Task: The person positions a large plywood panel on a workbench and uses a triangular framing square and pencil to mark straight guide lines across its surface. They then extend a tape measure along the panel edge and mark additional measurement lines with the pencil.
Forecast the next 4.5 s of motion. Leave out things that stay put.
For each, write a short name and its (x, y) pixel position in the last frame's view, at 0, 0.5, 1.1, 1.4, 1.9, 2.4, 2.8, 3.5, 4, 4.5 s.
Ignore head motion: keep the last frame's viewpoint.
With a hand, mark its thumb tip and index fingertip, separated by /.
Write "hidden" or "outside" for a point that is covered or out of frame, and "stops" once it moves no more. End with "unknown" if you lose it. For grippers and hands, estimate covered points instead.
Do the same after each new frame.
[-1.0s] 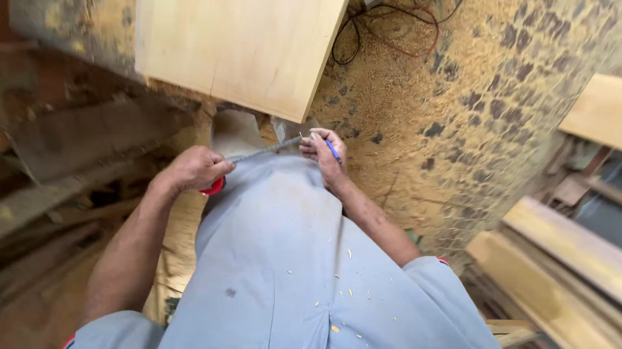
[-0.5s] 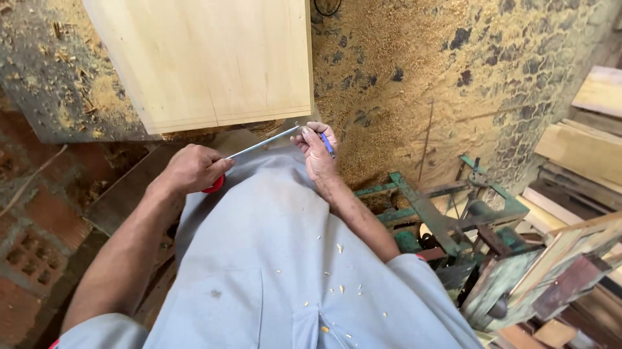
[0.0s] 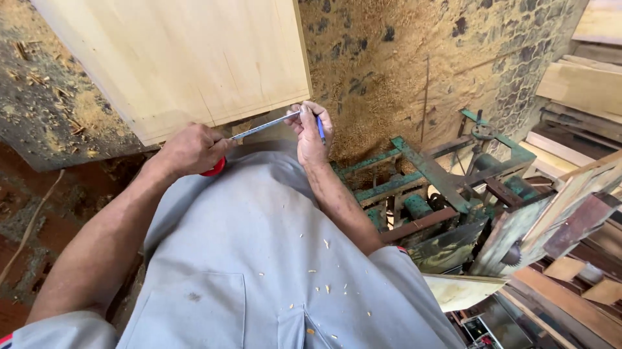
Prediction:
red tape measure: (215, 167) (216, 163) (180, 164) (151, 169) stops
blue pencil: (320, 126) (312, 128) (311, 127) (311, 127) (313, 127) (315, 126) (331, 135) (328, 93) (322, 104) (319, 100)
left hand: (233, 146)/(223, 156) (232, 139)/(221, 154) (196, 140)/(182, 151) (163, 141)/(149, 155) (163, 142)/(152, 149) stops
right hand: (307, 112)/(306, 108) (297, 110)/(298, 106) (297, 108)/(299, 103) (298, 108)/(300, 104) (299, 107)/(300, 103) (298, 107)/(299, 103) (318, 114)/(315, 104) (302, 97)/(303, 97) (298, 102)/(297, 101) (289, 99)/(288, 102)

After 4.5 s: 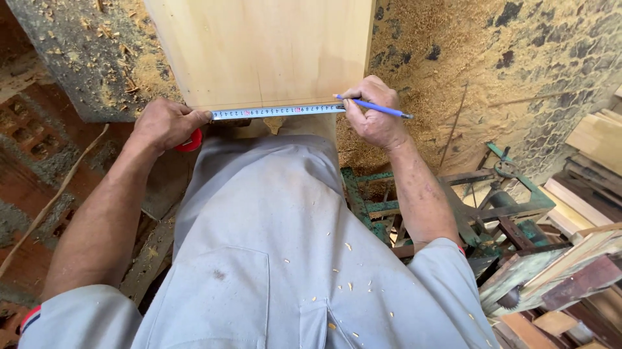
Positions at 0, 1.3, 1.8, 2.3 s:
blue pencil: (374, 107) (248, 121) (237, 119) (236, 120)
left hand: (210, 114)/(197, 122) (207, 115)/(198, 119) (197, 120)/(194, 127) (203, 134)/(201, 140)
right hand: (345, 99)/(343, 102) (224, 116)/(220, 114) (214, 116)/(208, 114) (214, 116)/(208, 114)

